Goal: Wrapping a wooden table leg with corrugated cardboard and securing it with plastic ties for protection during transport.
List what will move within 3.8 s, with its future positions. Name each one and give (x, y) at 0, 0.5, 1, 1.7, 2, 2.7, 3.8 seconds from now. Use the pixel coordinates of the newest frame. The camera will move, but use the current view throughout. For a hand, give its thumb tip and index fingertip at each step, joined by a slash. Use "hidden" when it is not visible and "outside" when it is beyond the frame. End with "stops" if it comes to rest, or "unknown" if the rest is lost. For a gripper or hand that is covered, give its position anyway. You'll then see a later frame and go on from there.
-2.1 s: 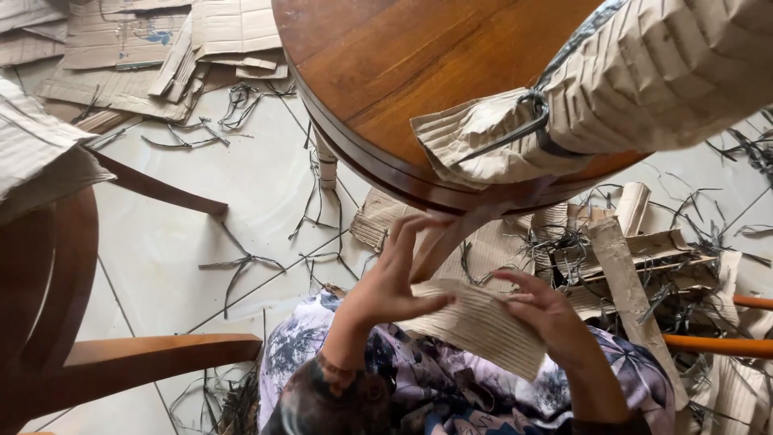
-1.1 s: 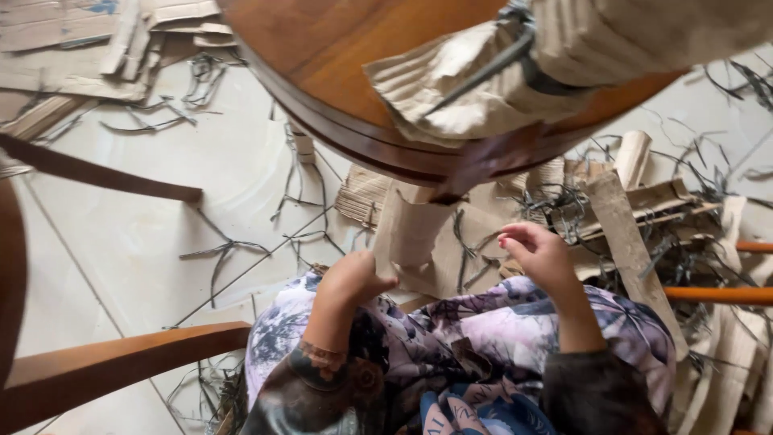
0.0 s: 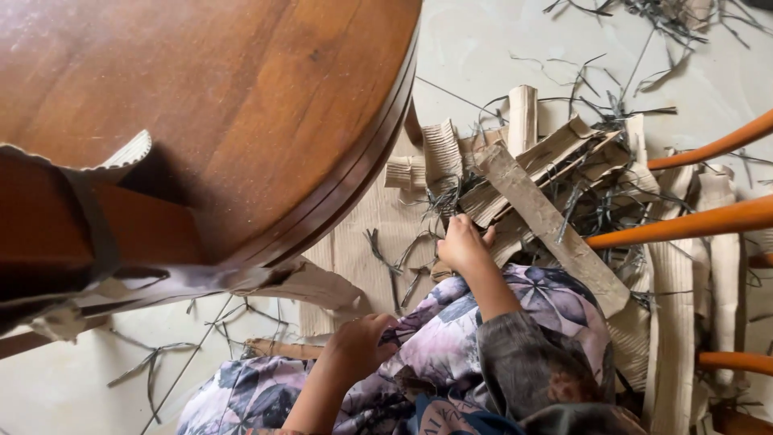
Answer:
corrugated cardboard strip: (312, 288) (312, 288) (312, 288) (312, 288) (312, 288) (311, 263) (288, 288)
dark gray plastic tie: (447, 205) (369, 277) (382, 305) (320, 340) (391, 314) (339, 256) (248, 309)
left hand: (391, 347)/(393, 328) (373, 297)/(365, 278) (349, 304)/(352, 296) (248, 376)/(313, 310) (200, 334)/(230, 282) (306, 275)/(279, 254) (259, 279)/(243, 277)
right hand: (439, 241)/(453, 219) (384, 326)/(381, 295) (419, 335)/(415, 305) (362, 326)/(353, 316) (414, 294)/(413, 301) (343, 271)/(346, 254) (299, 264)/(328, 223)

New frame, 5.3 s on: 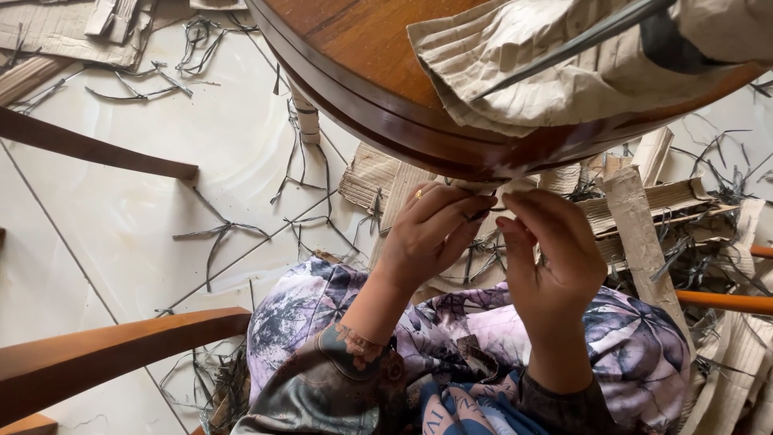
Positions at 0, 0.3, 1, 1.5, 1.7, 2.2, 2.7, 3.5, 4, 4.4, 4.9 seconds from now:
corrugated cardboard strip: (473, 199) (433, 213) stops
dark gray plastic tie: (489, 208) (486, 203) (487, 207) (482, 207) (475, 195) (471, 197) (479, 195) (477, 193) (476, 190) (476, 201) (468, 201)
left hand: (485, 213)/(490, 203) (482, 215)/(489, 205) (470, 239)/(485, 232) (466, 215)/(461, 209) (431, 191)/(428, 188) (400, 168)/(403, 181) (462, 185)/(451, 175) (442, 179)/(438, 175) (447, 189)/(449, 185) (472, 205)/(464, 194) (463, 207)/(468, 203)
right hand: (504, 211)/(506, 193) (494, 210)/(495, 212) (512, 215)/(503, 211) (520, 201)/(491, 215) (528, 202)/(499, 218) (484, 242)/(479, 246) (485, 238)/(482, 237) (485, 221)/(476, 220) (483, 220)/(472, 214) (493, 237)/(478, 233) (457, 217)/(462, 211)

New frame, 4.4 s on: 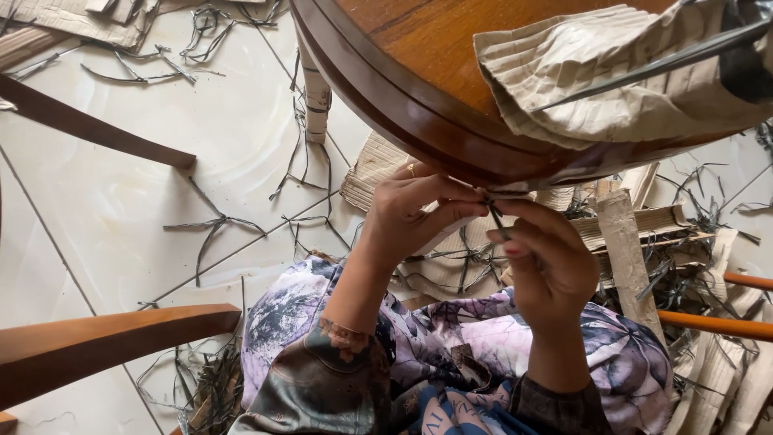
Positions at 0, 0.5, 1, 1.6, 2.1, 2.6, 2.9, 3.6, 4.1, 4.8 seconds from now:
dark gray plastic tie: (492, 205) (482, 204) (483, 192) (485, 194) stops
dark gray plastic tie: hidden hidden hidden hidden hidden hidden hidden hidden (495, 247) (500, 262)
left hand: (492, 207)/(484, 196) (480, 210)/(485, 206) (476, 208)/(469, 194) (478, 217)/(469, 228) (477, 203)/(450, 183) (481, 214)/(448, 165) (459, 205)/(452, 204) (428, 283)/(442, 280) (413, 278)/(420, 273) (413, 268)/(415, 257)
right hand: (509, 240)/(492, 236) (474, 219)/(480, 213) (493, 200)/(486, 202) (490, 205)/(495, 201) (497, 206)/(493, 210) (487, 208)/(489, 209) (505, 216)/(526, 238) (519, 264)/(517, 259) (491, 261)/(488, 256) (505, 261)/(502, 257)

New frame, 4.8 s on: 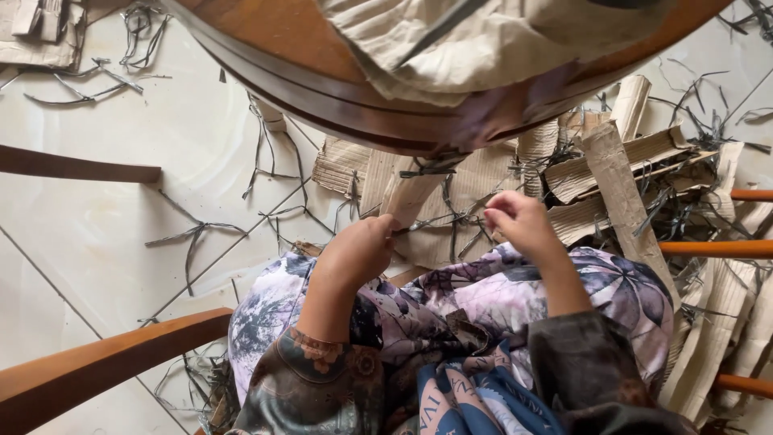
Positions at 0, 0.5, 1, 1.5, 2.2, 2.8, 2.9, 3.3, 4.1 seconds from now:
dark gray plastic tie: (483, 222) (469, 167) (396, 157) (437, 193) (422, 196) (411, 200) (413, 198) (417, 199) (409, 182)
left hand: (393, 244)/(394, 232) (401, 178)/(409, 170) (375, 148)/(392, 144) (421, 200)/(424, 193) (411, 203)/(418, 200) (397, 210)/(406, 218) (397, 212)/(406, 220) (400, 209)/(405, 217) (372, 156)/(367, 151)
right hand: (488, 220)/(484, 217) (476, 163)/(472, 162) (461, 165)/(469, 183) (447, 211)/(447, 211) (428, 200)/(428, 200) (432, 210)/(436, 185) (435, 212)/(438, 186) (441, 211)/(440, 200) (440, 205)/(434, 213)

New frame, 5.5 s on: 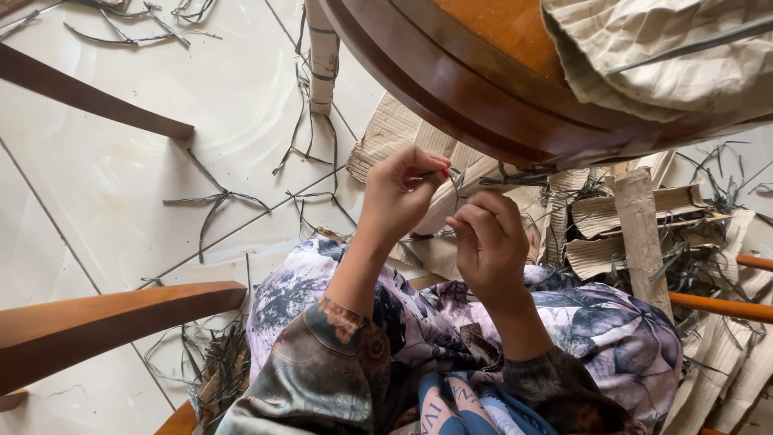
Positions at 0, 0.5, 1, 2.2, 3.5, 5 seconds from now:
dark gray plastic tie: (458, 191) (475, 192) (479, 196) (470, 190) (467, 189) (475, 196)
left hand: (445, 174)/(444, 168) (448, 170)/(451, 165) (469, 192)/(465, 183) (466, 191)/(465, 191) (460, 203)/(439, 138) (456, 191)/(443, 173)
right hand: (450, 215)/(457, 216) (486, 212)/(486, 222) (487, 207)/(492, 213) (474, 201)/(479, 202) (476, 196)/(474, 194) (510, 227)/(523, 221)

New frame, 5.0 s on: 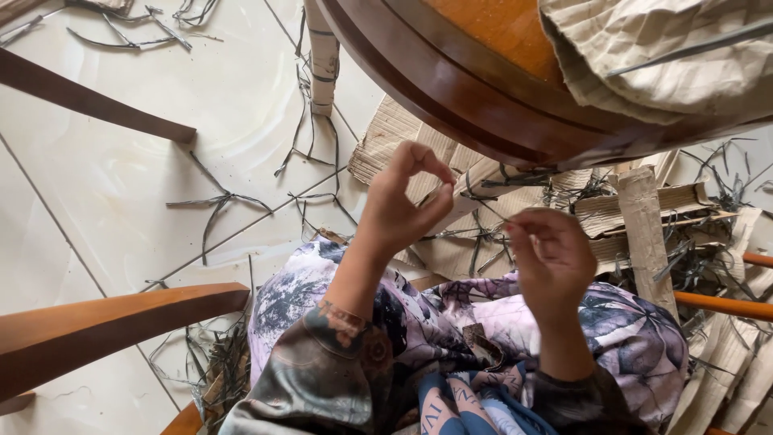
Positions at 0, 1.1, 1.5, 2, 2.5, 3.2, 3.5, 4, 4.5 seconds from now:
dark gray plastic tie: hidden (502, 229) (513, 222) (525, 227) (490, 202) (478, 215) (466, 225) (458, 234) (448, 224)
left hand: (454, 192)/(441, 174) (495, 417)/(519, 405) (376, 158)/(378, 132) (419, 161)/(419, 141) (441, 183)/(459, 155) (425, 222)/(423, 221) (450, 238)/(450, 237) (457, 229)/(458, 228) (451, 223)/(451, 235)
right hand: (509, 228)/(522, 222) (493, 262)/(491, 247) (522, 229)/(519, 218) (539, 233)/(539, 209) (517, 218)/(502, 204) (482, 219)/(487, 205) (469, 226)/(467, 222) (451, 248)/(453, 249) (453, 230)/(448, 221)

